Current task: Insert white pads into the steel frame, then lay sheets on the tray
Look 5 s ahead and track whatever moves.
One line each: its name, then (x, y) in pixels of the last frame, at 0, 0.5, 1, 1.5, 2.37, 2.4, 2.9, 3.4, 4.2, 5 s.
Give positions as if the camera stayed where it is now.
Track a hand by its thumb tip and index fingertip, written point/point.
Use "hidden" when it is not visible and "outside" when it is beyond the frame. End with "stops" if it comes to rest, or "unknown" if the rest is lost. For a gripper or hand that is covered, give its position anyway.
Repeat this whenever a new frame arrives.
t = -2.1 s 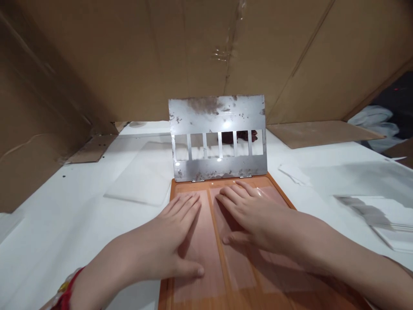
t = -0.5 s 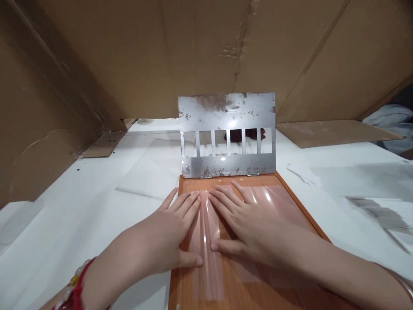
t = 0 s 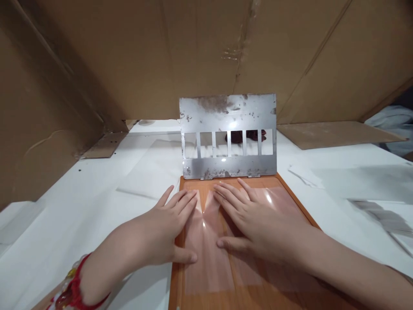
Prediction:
translucent pink sheet: (195, 239) (194, 238) (194, 237) (194, 235) (193, 235) (193, 235) (193, 236) (189, 225) (189, 218) (189, 218)
translucent pink sheet: (214, 240) (213, 239) (221, 233) (220, 254) (217, 237) (217, 238) (216, 234) (211, 205) stops
translucent pink sheet: hidden hidden hidden hidden hidden hidden hidden (300, 231) (308, 236) (304, 235)
left hand: (196, 257)/(197, 198) (196, 268)/(200, 205) (196, 267)/(195, 204) (192, 265)/(197, 203) (191, 264)/(199, 217) (191, 264)/(199, 217) (190, 264)/(200, 222) (198, 251)/(206, 200) (241, 256)/(241, 208) (273, 254)/(261, 200)
right hand: (215, 244)/(212, 195) (215, 253)/(209, 206) (218, 254)/(213, 207) (223, 278)/(208, 218) (214, 249)/(206, 209) (215, 248)/(206, 208) (216, 243)/(207, 204) (283, 221)/(266, 211) (285, 227)/(261, 208) (288, 241)/(262, 198)

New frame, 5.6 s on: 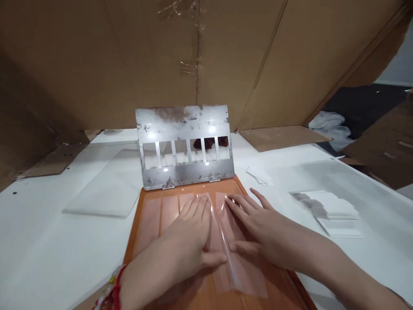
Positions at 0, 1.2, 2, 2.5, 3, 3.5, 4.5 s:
translucent pink sheet: (222, 239) (219, 236) (217, 236) (216, 235) (218, 236) (226, 237) (236, 238)
translucent pink sheet: (243, 244) (255, 260) (253, 256) (249, 244) (249, 244) (249, 236) (258, 239)
left hand: (224, 260)/(215, 210) (224, 252)/(210, 201) (202, 202)/(204, 189) (214, 253)/(207, 199) (217, 256)/(207, 200) (243, 248)/(227, 202) (243, 250)/(226, 202)
right hand: (233, 242)/(225, 201) (266, 285)/(227, 219) (257, 251)/(226, 220) (248, 242)/(227, 210) (244, 238)/(226, 207) (257, 237)/(232, 197) (267, 234)/(244, 207)

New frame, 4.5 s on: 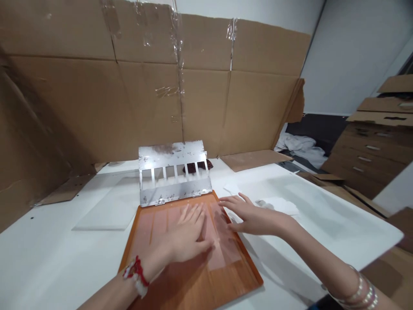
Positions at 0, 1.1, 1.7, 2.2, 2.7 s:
translucent pink sheet: (225, 234) (223, 227) stops
left hand: (214, 242)/(206, 212) (216, 249)/(211, 222) (218, 250)/(211, 225) stops
right hand: (230, 228)/(216, 212) (231, 244)/(215, 226) (223, 228)/(214, 220) stops

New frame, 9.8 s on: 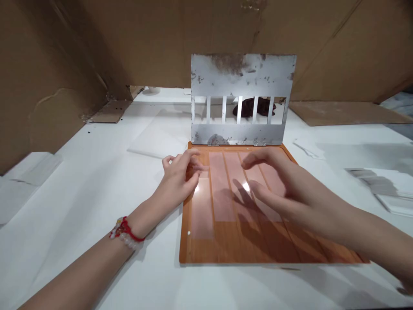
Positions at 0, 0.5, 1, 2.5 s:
right hand: (253, 181)/(248, 169) (204, 169)/(210, 172) (208, 167)/(209, 172) (200, 169)/(203, 164)

